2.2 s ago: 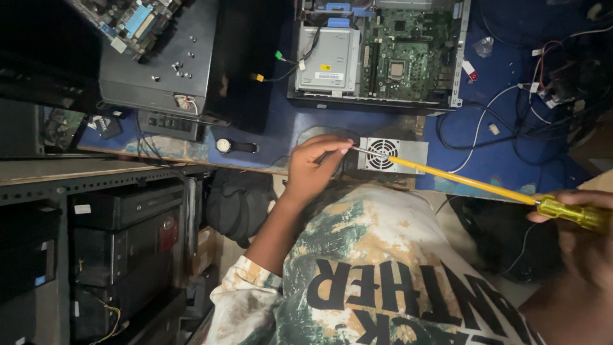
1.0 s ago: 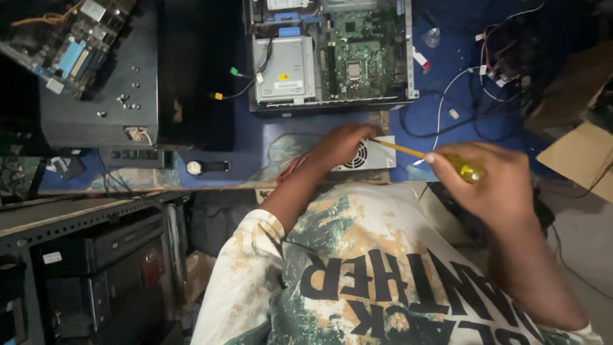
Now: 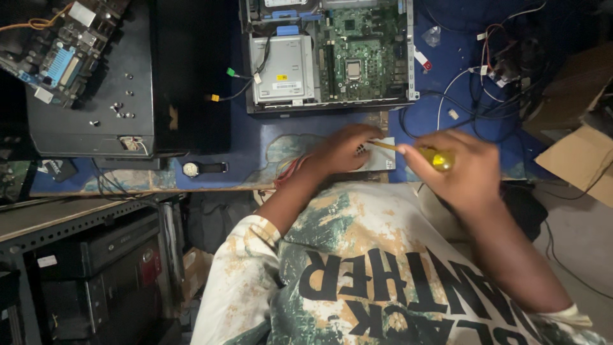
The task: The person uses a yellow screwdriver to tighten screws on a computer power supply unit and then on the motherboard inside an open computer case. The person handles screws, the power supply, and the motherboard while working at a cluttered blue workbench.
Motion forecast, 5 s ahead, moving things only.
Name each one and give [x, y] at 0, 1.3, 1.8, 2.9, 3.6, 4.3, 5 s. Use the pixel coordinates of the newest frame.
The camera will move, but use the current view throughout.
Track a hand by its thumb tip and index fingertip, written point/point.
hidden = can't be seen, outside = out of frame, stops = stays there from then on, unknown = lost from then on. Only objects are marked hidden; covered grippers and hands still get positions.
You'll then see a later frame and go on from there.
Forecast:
yellow screwdriver: [410, 150] [410, 136] [425, 137] [420, 131] [429, 113] [423, 116] [411, 128]
left hand: [368, 151]/[380, 137] [424, 144]/[438, 110] [423, 146]/[430, 108] [422, 139]/[431, 113] [435, 126]/[439, 82] [423, 125]/[435, 99] [422, 135]/[428, 98]
right hand: [402, 149]/[418, 142] [422, 164]/[424, 140] [407, 153]/[442, 146] [423, 124]/[460, 134] [438, 122]/[459, 126] [422, 115]/[457, 118] [412, 125]/[446, 138]

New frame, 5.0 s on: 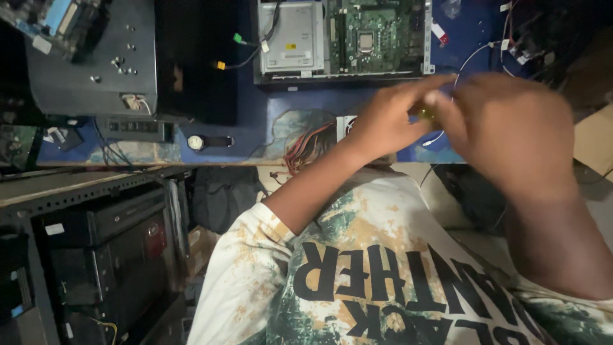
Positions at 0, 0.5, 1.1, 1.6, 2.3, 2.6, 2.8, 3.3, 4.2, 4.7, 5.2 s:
yellow screwdriver: [427, 111] [422, 115] [238, 166] [154, 213] [255, 162] [253, 146] [295, 133] [298, 119] [336, 154] [329, 158] [331, 156]
grey power supply unit: [356, 131] [356, 131] [338, 145] [393, 160] outside outside outside outside stops
open computer case with motherboard: [343, 38] [343, 38] [343, 38] [343, 38] [343, 38] [343, 38] [343, 38] [324, 23] [342, 76] [354, 75] [357, 65]
black CPU cooler fan: [534, 40] [534, 40] [534, 40] [534, 40] [534, 40] [534, 40] [534, 40] [534, 40] [554, 24] [568, 14] [609, 36]
left hand: [437, 119]/[446, 81] [420, 125]/[422, 98] [220, 167]/[202, 157] [127, 209]/[107, 202] [235, 139]/[225, 132] [265, 131]/[263, 126] [300, 129]/[298, 114] [325, 100]/[321, 81] [341, 158]/[339, 149] stops
right hand: [430, 108]/[462, 122] [413, 115]/[448, 112] [353, 160]/[350, 129] [405, 183]/[415, 135] [558, 135]/[598, 126] [560, 133]/outside [559, 131]/outside [445, 141]/[473, 116] [495, 35]/outside [510, 39]/outside [556, 70]/[610, 36]

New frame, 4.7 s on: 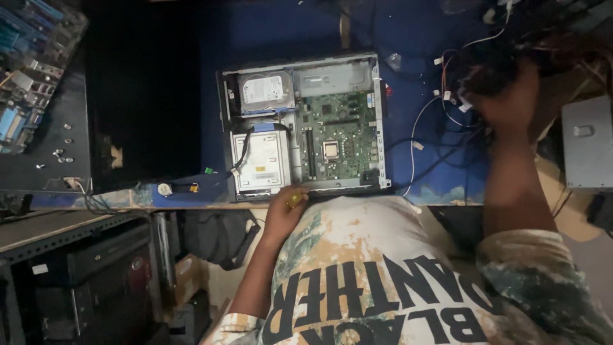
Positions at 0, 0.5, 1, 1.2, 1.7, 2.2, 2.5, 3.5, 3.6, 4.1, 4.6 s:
yellow screwdriver: [294, 200] [297, 198] [286, 208] [283, 209] [272, 211] [263, 205] [274, 201] [362, 186] [379, 160] [402, 110] [352, 152]
open computer case with motherboard: [302, 129] [306, 120] [306, 120] [306, 120] [312, 121] [313, 117] [328, 114] [288, 121] stops
black CPU cooler fan: [490, 77] [527, 100] [494, 139] [465, 162] [449, 172] [444, 169] [434, 167] stops
left hand: [305, 200]/[305, 192] [307, 200]/[308, 189] [298, 209]/[298, 200] [291, 210]/[290, 197] [296, 206]/[302, 175] [289, 200]/[299, 173] [295, 197]/[298, 169] [62, 167]/[53, 157] [67, 154]/[49, 137] [74, 149]/[71, 145] [202, 157]/[205, 147]
right hand: [459, 87]/[502, 47] [503, 118]/[553, 87] [473, 151]/[524, 123] [449, 176]/[488, 145] [438, 182]/[472, 148] [440, 184]/[482, 143] [401, 161]/[421, 144] [420, 179]/[406, 177] [428, 183]/[412, 184] [397, 195]/[390, 182] [388, 192]/[385, 188]

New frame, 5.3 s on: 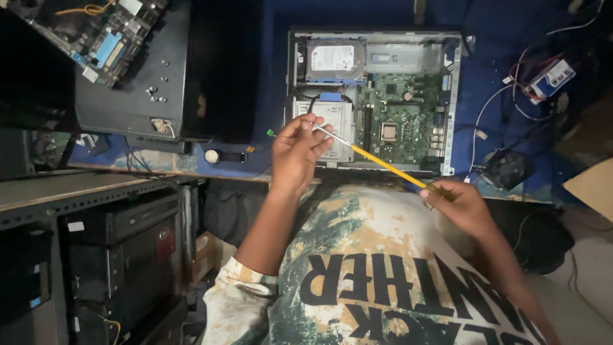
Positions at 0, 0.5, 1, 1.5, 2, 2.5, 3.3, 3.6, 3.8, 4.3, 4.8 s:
yellow screwdriver: [385, 165] [382, 172] [495, 191] [431, 166] [415, 160] [415, 162] [408, 169] [399, 165] [396, 165] [400, 168] [406, 170]
small silver screw: [313, 125] [312, 127] [369, 155] hidden hidden hidden hidden hidden hidden hidden hidden
left hand: [307, 125]/[314, 119] [308, 129]/[312, 122] [361, 155]/[364, 151] [373, 166]/[382, 163] [363, 163]/[377, 162] [362, 165]/[378, 163] [372, 169]/[387, 161] [392, 170]/[399, 165] [395, 172]/[405, 158] [402, 184]/[415, 158] [415, 182]/[423, 166]
right hand: [425, 196]/[425, 201] [427, 203]/[426, 197] [568, 220]/[584, 213] [450, 178]/[455, 157] [424, 171]/[430, 152] [422, 172]/[426, 155] [407, 182]/[423, 166] [395, 181]/[420, 158] [406, 185]/[407, 159] [397, 185]/[412, 162] [413, 171]/[432, 164]

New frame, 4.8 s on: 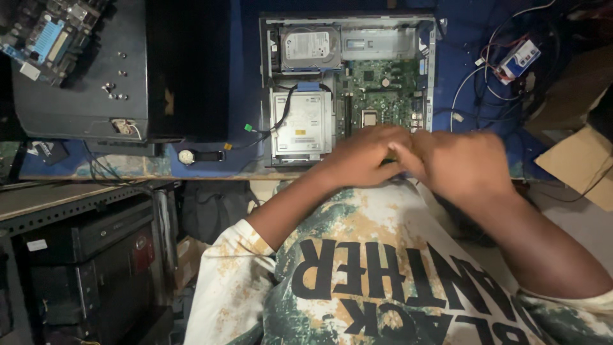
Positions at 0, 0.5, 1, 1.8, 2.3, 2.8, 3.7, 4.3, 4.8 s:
yellow screwdriver: [395, 153] [390, 142] [409, 148] [459, 97] [368, 140] [385, 144] [407, 151] [491, 159] [530, 172]
small silver screw: hidden hidden hidden hidden [285, 113] [323, 96] [348, 101] [356, 131] hidden
left hand: [403, 165]/[410, 148] [401, 151]/[404, 119] [245, 122]/[247, 109] [94, 94]/[91, 89] [283, 119]/[277, 107] [313, 98]/[313, 89] [346, 104]/[348, 97] [350, 130]/[354, 127] [399, 149]/[419, 146]
right hand: [402, 153]/[420, 145] [421, 157]/[406, 128] [419, 149]/[423, 138] [536, 147]/[524, 149] [426, 192]/[410, 175] [447, 189]/[435, 175] [470, 189]/[456, 183] [565, 190]/[569, 179] [565, 206]/[574, 182]

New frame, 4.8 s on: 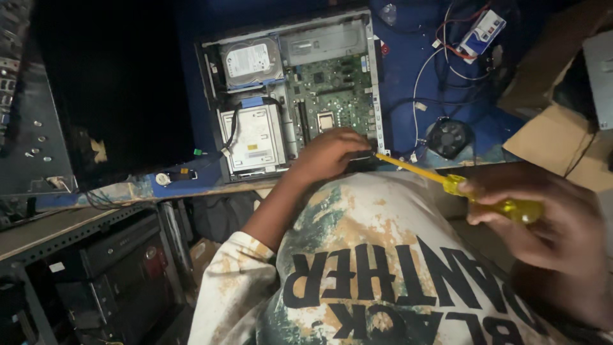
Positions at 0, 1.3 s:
yellow screwdriver: [448, 182] [408, 147]
right hand: [485, 216]/[486, 192] [421, 171]/[416, 148]

